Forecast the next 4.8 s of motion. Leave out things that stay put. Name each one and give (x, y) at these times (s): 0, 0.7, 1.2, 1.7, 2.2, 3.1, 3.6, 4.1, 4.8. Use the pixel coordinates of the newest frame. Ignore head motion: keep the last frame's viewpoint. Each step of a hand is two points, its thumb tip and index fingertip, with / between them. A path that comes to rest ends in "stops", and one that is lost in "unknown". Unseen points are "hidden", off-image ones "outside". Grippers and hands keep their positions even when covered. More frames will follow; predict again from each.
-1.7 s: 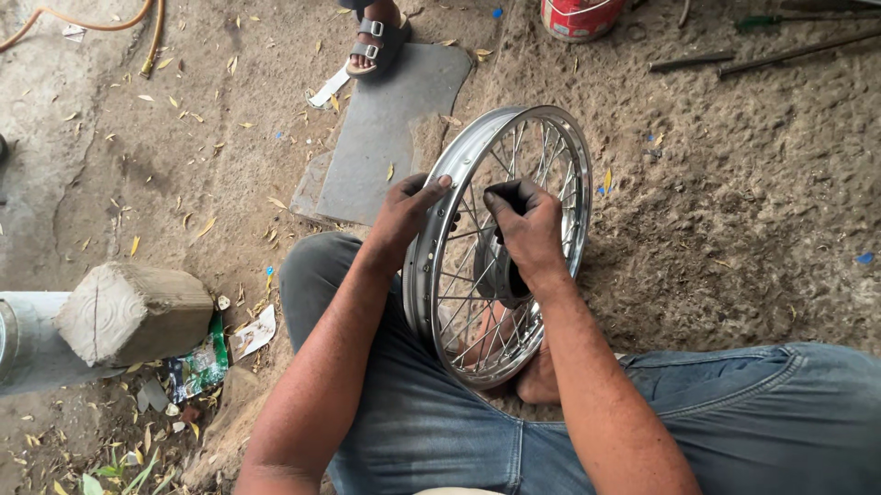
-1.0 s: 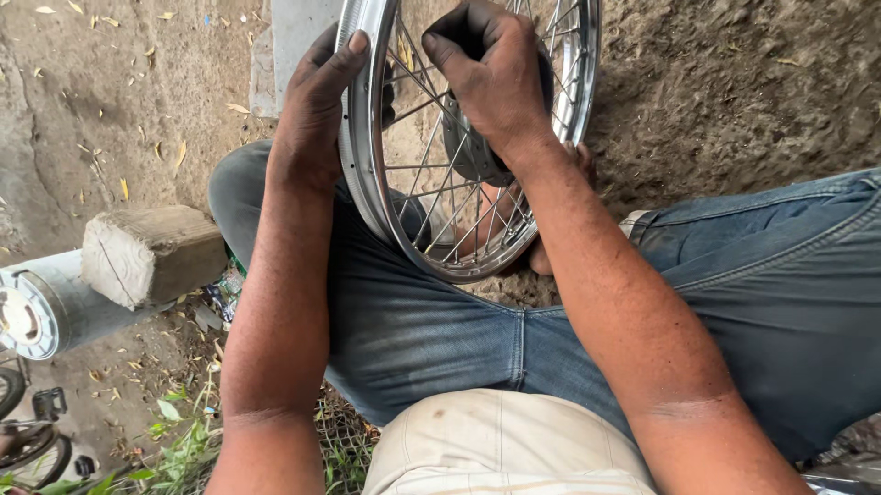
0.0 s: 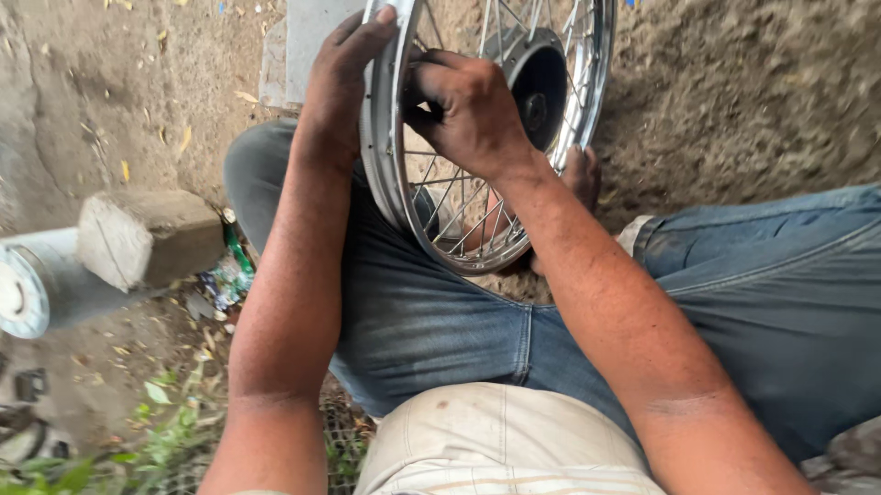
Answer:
chrome spoked motorcycle wheel: (489, 91) (479, 107) (489, 70) (504, 108) (486, 105) (496, 102) (497, 104) (478, 97) (518, 73)
left hand: (379, 17)/(398, 27) (358, 32)/(376, 30) outside outside (372, 17)/(395, 34) (379, 19)/(402, 14) (387, 11)/(403, 34) (371, 0)/(399, 23) outside
right hand: (396, 99)/(406, 95) (433, 94)/(441, 81) (448, 156)/(453, 137) (493, 54)/(490, 45) (482, 11)/(477, 14) (412, 72)/(417, 53) (410, 66)/(413, 63) (429, 50)/(427, 41) (508, 73)/(510, 59)

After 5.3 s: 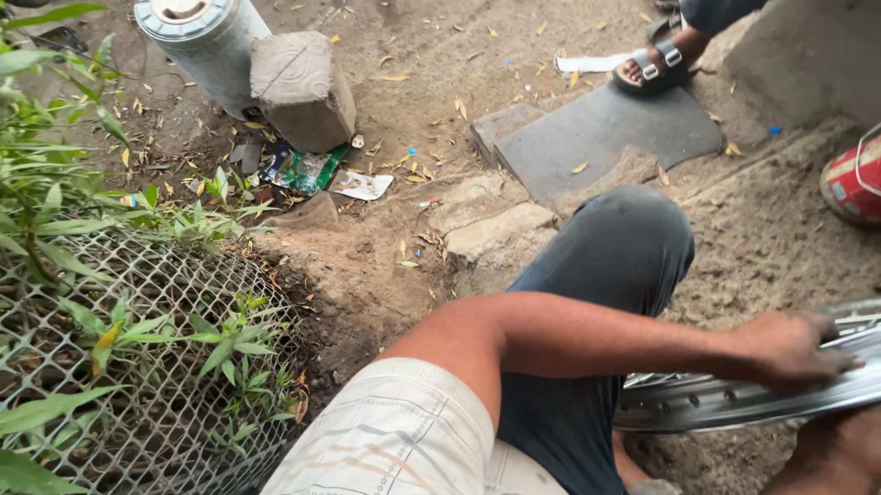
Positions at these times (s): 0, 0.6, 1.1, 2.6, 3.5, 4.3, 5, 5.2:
chrome spoked motorcycle wheel: (785, 378) (783, 357) (800, 384) (756, 380) (765, 368) (785, 366) (767, 385) (766, 388)
left hand: (860, 366)/(831, 348) (798, 305)/(792, 292) (813, 286)/(813, 273) (800, 307)/(778, 303) (802, 299)/(774, 287) (848, 309)/(834, 303) (837, 356)/(839, 346) (836, 363)/(830, 348)
right hand: (827, 366)/(845, 362) (865, 348)/outside (858, 338)/(852, 339) (777, 321)/(778, 323) (756, 326)/(751, 335) (767, 339)/(782, 333) (831, 348)/(832, 340) (834, 357)/(834, 352)

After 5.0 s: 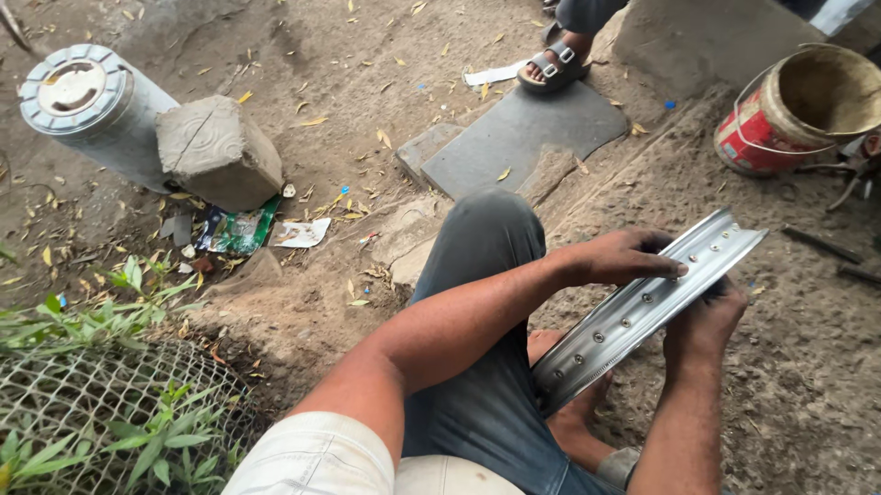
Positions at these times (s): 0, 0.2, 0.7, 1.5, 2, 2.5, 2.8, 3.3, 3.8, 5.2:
chrome spoked motorcycle wheel: (644, 311) (643, 313) (647, 307) (620, 277) (630, 284) (643, 283) (639, 286) (635, 280) (645, 294) (625, 312)
left hand: (684, 271)/(690, 262) (683, 278)/(684, 265) (683, 266)/(674, 258) (613, 192)/(607, 204) (620, 196)/(614, 209) (626, 216)/(640, 223) (646, 221)/(640, 231) (640, 208)/(626, 224) (624, 204)/(620, 218) (732, 488)/(734, 469)
right hand: (684, 265)/(684, 258) (684, 273)/(685, 268) (675, 276)/(670, 277) (697, 266)/(696, 262) (670, 257)/(671, 256) (647, 242)/(651, 220) (636, 243)/(632, 254) (628, 244)/(639, 242) (653, 254)/(659, 249) (599, 259)/(607, 259)

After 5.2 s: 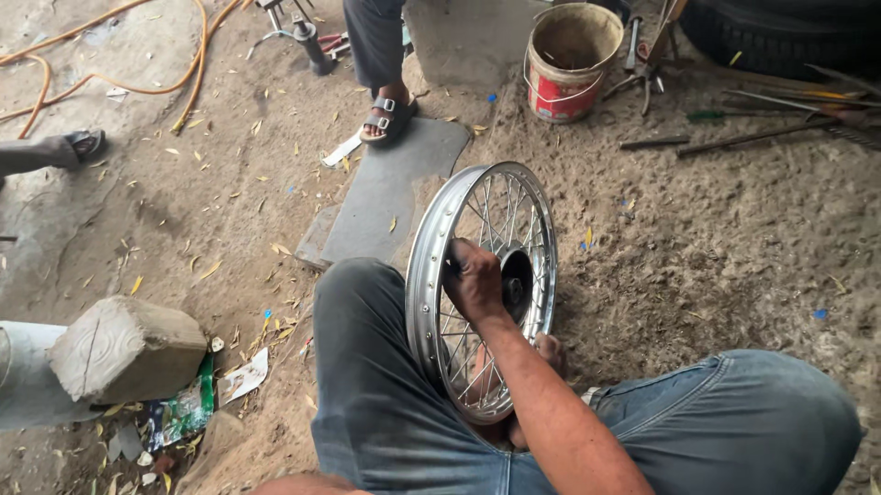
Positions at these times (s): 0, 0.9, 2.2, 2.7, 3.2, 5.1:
chrome spoked motorcycle wheel: (483, 289) (480, 273) (490, 260) (504, 270) stops
left hand: (388, 428)/(403, 409) (469, 231)/(442, 210) (431, 231)/(432, 221) (440, 229)/(447, 226) (437, 226)/(445, 231) (432, 222)/(442, 227)
right hand: (438, 256)/(444, 253) (472, 233)/(477, 239) (492, 227)/(495, 221) (470, 245)/(476, 243) (452, 255)/(463, 242) unknown

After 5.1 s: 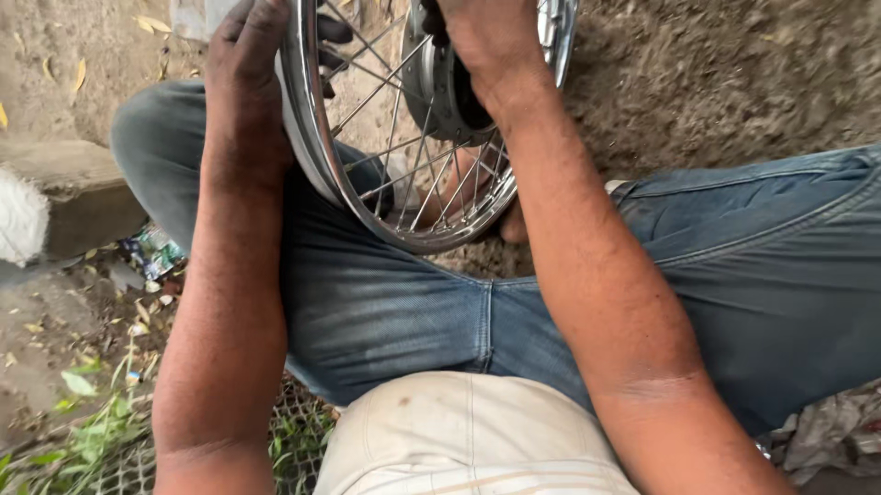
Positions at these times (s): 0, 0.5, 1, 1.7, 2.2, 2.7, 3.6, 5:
chrome spoked motorcycle wheel: (429, 69) (450, 76) (446, 75) (446, 75) (441, 67) (428, 57) (494, 23) (444, 55)
left hand: (277, 10)/(313, 16) (312, 4)/(339, 7) (305, 5)/(328, 6) (312, 9)/(340, 14) outside/(337, 14) outside outside outside

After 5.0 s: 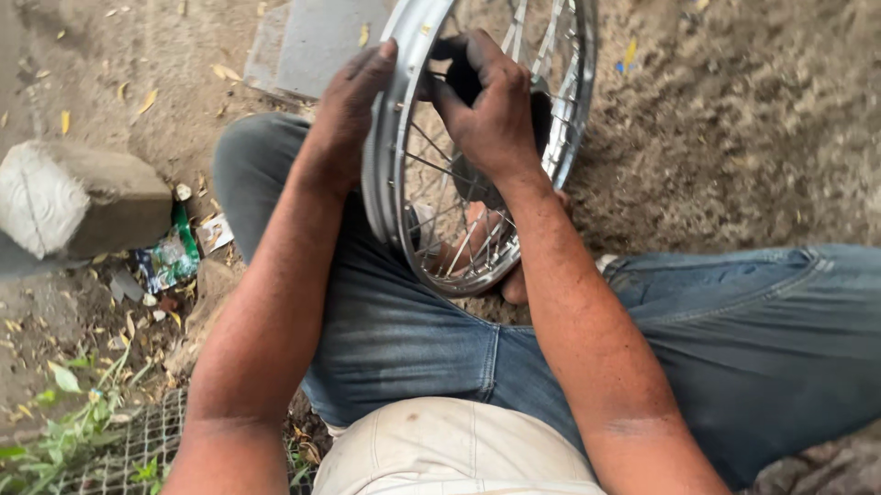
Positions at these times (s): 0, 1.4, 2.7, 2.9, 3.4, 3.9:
chrome spoked motorcycle wheel: (480, 127) (485, 119) (493, 137) (503, 134) (514, 137) (502, 119)
left hand: (388, 44)/(418, 56) (423, 58)/(439, 56) (419, 74)/(426, 53) (402, 67)/(420, 54) (415, 69)/(442, 79) (416, 54)/(435, 64)
right hand: (430, 77)/(439, 59) (438, 152)/(433, 121) (505, 63)/(512, 40) (492, 65)/(492, 55) (437, 81)/(449, 80) (430, 105)/(444, 93)

